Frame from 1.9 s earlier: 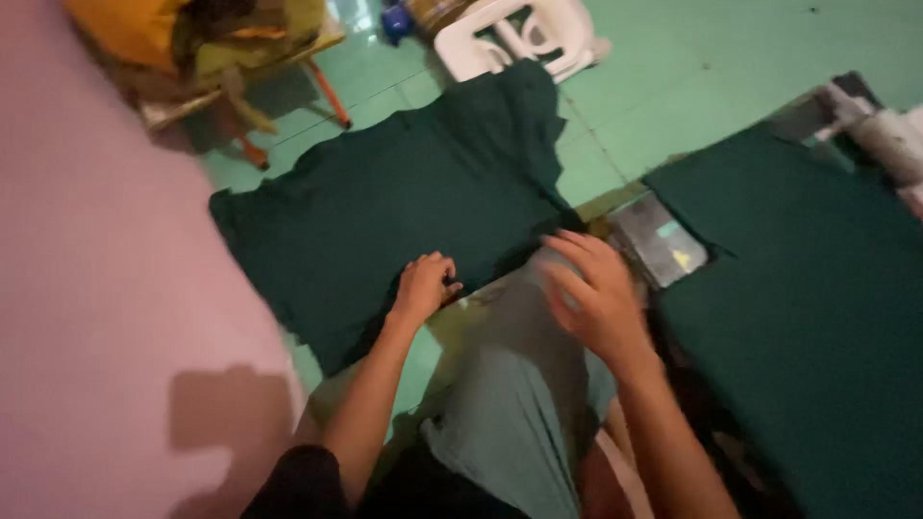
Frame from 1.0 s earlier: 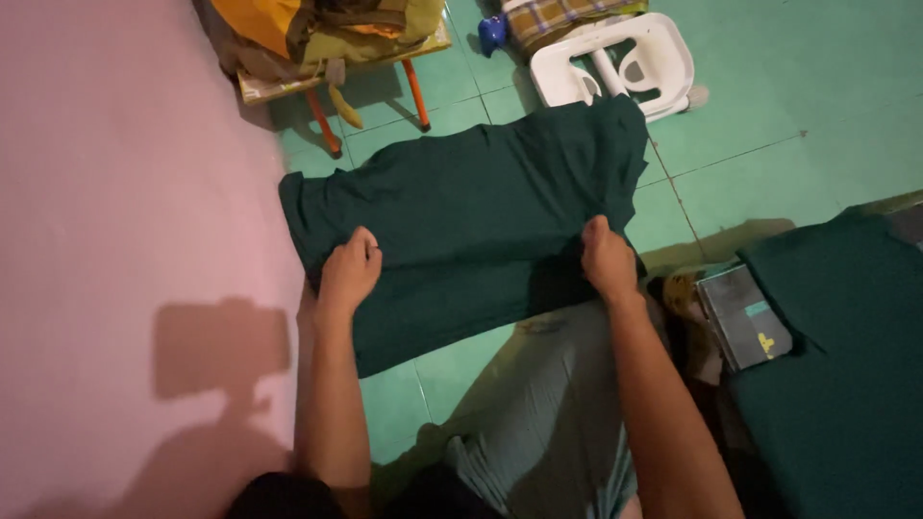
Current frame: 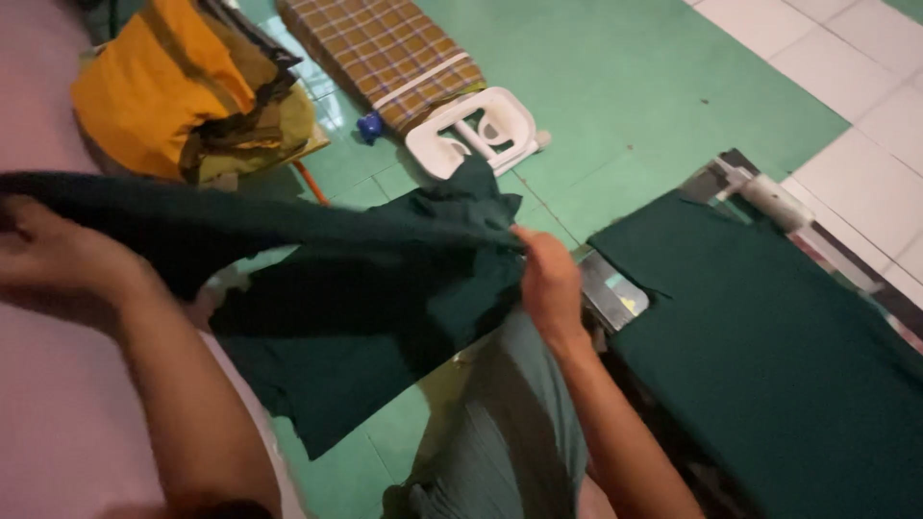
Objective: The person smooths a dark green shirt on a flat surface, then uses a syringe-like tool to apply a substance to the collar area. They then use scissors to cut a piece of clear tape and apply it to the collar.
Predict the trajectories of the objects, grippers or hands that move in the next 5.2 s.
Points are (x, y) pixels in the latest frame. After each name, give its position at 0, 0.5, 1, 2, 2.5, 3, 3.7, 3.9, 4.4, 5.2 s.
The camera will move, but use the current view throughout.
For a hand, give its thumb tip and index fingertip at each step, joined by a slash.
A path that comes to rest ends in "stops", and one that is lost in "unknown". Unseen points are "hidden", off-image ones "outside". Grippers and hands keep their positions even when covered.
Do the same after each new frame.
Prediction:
dark green T-shirt: (317, 231) (534, 243) outside outside (896, 442) (873, 430) (880, 439) (879, 441) (856, 441) (801, 424)
right hand: (536, 255)/(515, 233) outside outside outside outside outside outside outside outside outside

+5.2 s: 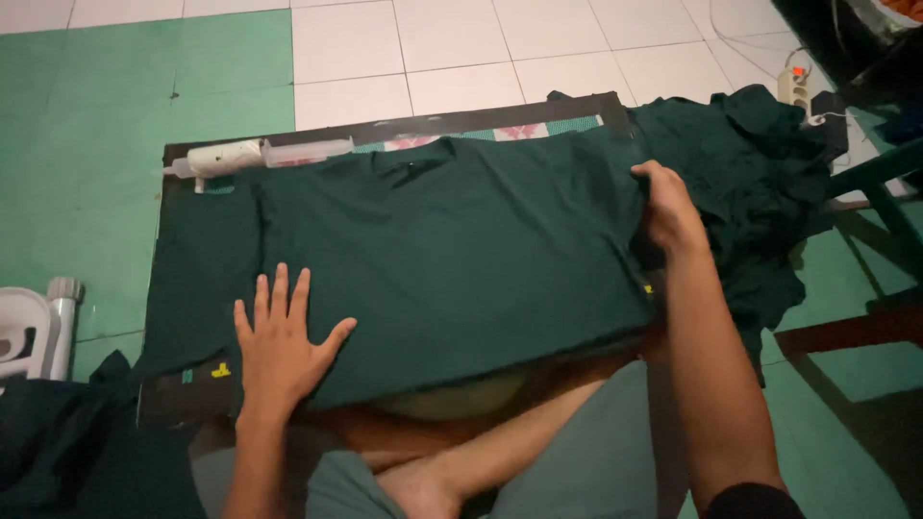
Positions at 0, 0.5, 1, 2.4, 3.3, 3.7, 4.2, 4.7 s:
dark green T-shirt: (440, 267) (435, 275) (432, 278) (437, 272) (434, 270) (434, 270) (438, 267) (421, 272)
left hand: (355, 322)/(306, 277) (350, 321)/(303, 272) (349, 321)/(302, 271) (346, 324)/(301, 274) (359, 324)/(299, 273) (290, 284)/(217, 261) (204, 234)/(189, 243) (116, 242)/(102, 250)
right hand: (627, 168)/(629, 165) (678, 193)/(709, 176) (700, 198)/(710, 201) (626, 189)/(641, 157) (524, 184)/(532, 139) (502, 186)/(511, 147) stops

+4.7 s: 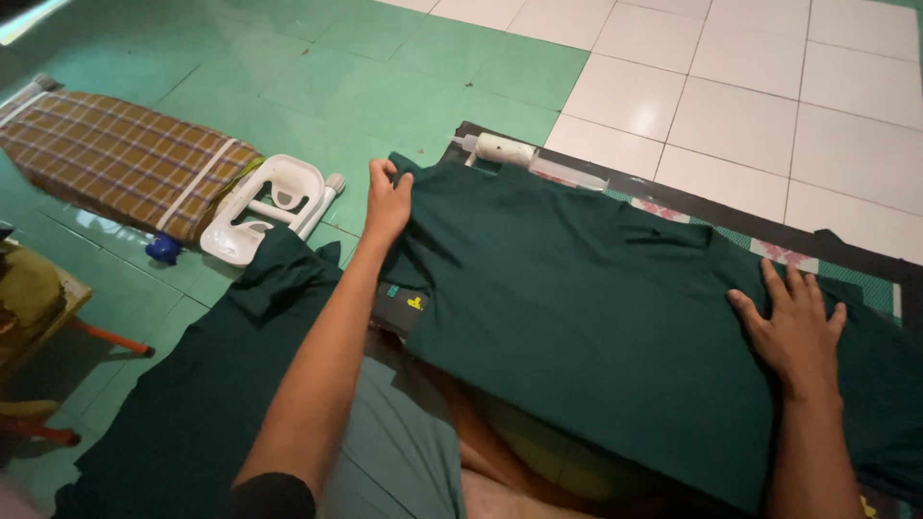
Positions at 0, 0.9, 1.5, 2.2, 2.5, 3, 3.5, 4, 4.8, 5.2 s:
dark green T-shirt: (606, 324) (607, 327) (602, 332) (588, 316) (593, 319) (598, 289) (611, 325) stops
left hand: (407, 173)/(396, 173) (413, 219)/(379, 227) (376, 234)/(361, 228) (376, 237)/(367, 235) (381, 259)/(366, 245) (377, 268)/(364, 267) (366, 253)/(356, 240) (541, 218)/(544, 217) (597, 242)/(560, 194) (579, 237)/(553, 191)

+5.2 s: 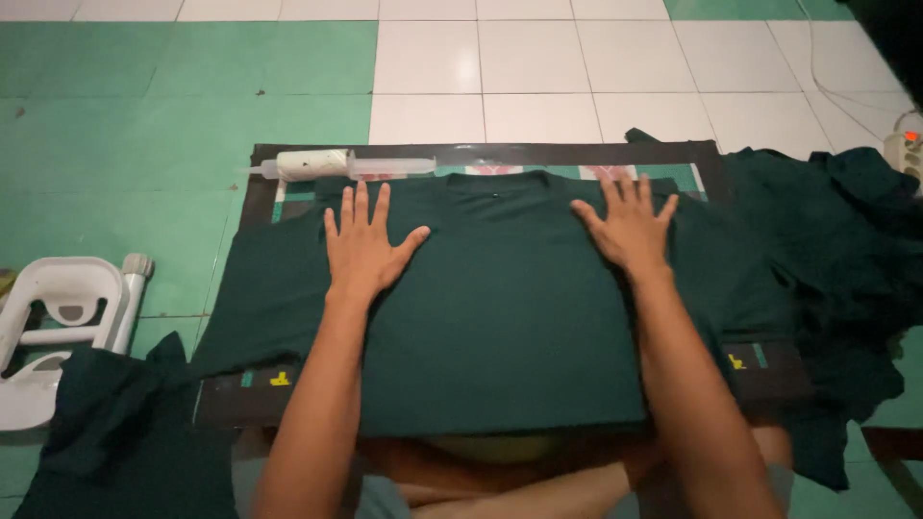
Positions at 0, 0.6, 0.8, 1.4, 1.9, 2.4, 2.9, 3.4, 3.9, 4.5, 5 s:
syringe tool with tape roll: (343, 166) (343, 166) (343, 166) (343, 166) (343, 166) (343, 166) (343, 166) (352, 150) (605, 196) (625, 275) (633, 260)
left hand: (431, 230)/(386, 190) (437, 244)/(405, 197) (437, 245)/(406, 198) (441, 247)/(404, 195) (440, 246)/(405, 195) (440, 247)/(404, 196) (439, 246)/(404, 194) (438, 247)/(405, 197) (439, 242)/(404, 195) (433, 235)/(402, 194) (432, 233)/(405, 194)
right hand: (576, 203)/(603, 177) (569, 246)/(588, 207) (590, 244)/(621, 204) (512, 261)/(512, 258) (554, 319)/(565, 259) (556, 301)/(572, 257) (519, 234)/(532, 235) (390, 158)/(391, 148) (633, 205)/(621, 188) (637, 271)/(637, 259) (653, 256)/(654, 243)

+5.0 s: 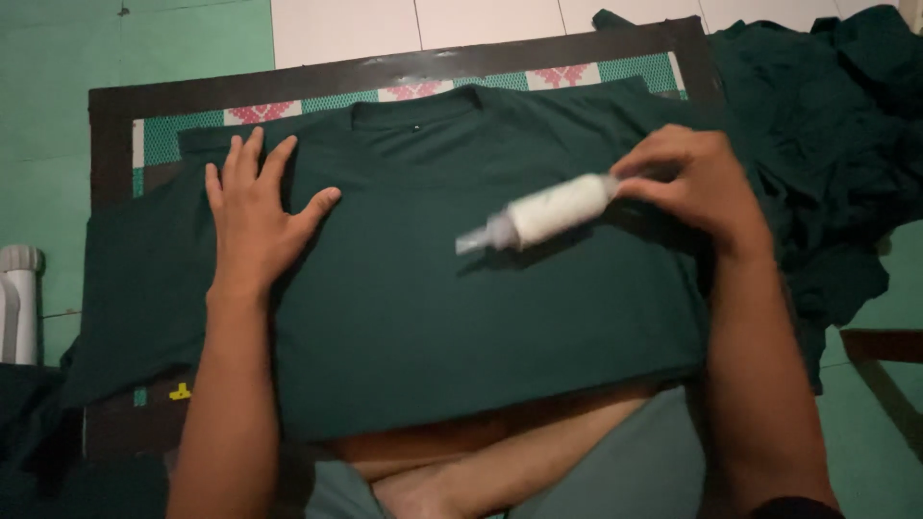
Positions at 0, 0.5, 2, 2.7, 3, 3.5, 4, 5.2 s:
syringe tool with tape roll: (588, 198) (567, 276) (531, 243) (645, 271) (590, 292) (590, 276) (603, 269) (625, 163)
left hand: (338, 189)/(296, 140) (417, 136)/(433, 108) (501, 207)/(506, 166) (449, 166)/(444, 138) (435, 154)/(445, 141) (434, 155)/(446, 140) (434, 154)/(446, 139) (531, 299)/(518, 232)
right hand: (616, 186)/(617, 169) (593, 309)/(595, 277) (551, 290)/(569, 252) (651, 308)/(676, 282) (608, 318)/(615, 305) (613, 308)/(621, 298) (626, 303)/(635, 288) (615, 186)/(599, 192)

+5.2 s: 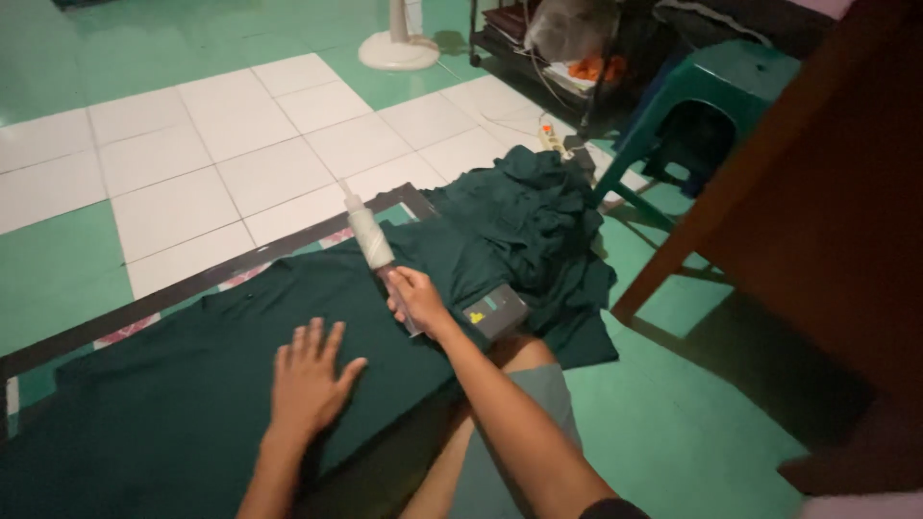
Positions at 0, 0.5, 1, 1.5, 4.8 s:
syringe tool with tape roll: (381, 259) (382, 264) (380, 260) (394, 252) (330, 325)
left hand: (362, 362)/(338, 326) (395, 338)/(367, 301) (319, 358)/(281, 335) (136, 453)/(79, 437) (223, 431)/(186, 398)
right hand: (389, 275)/(386, 283) (389, 275)/(385, 279) (390, 277)/(390, 274) (402, 265)/(402, 259) unknown

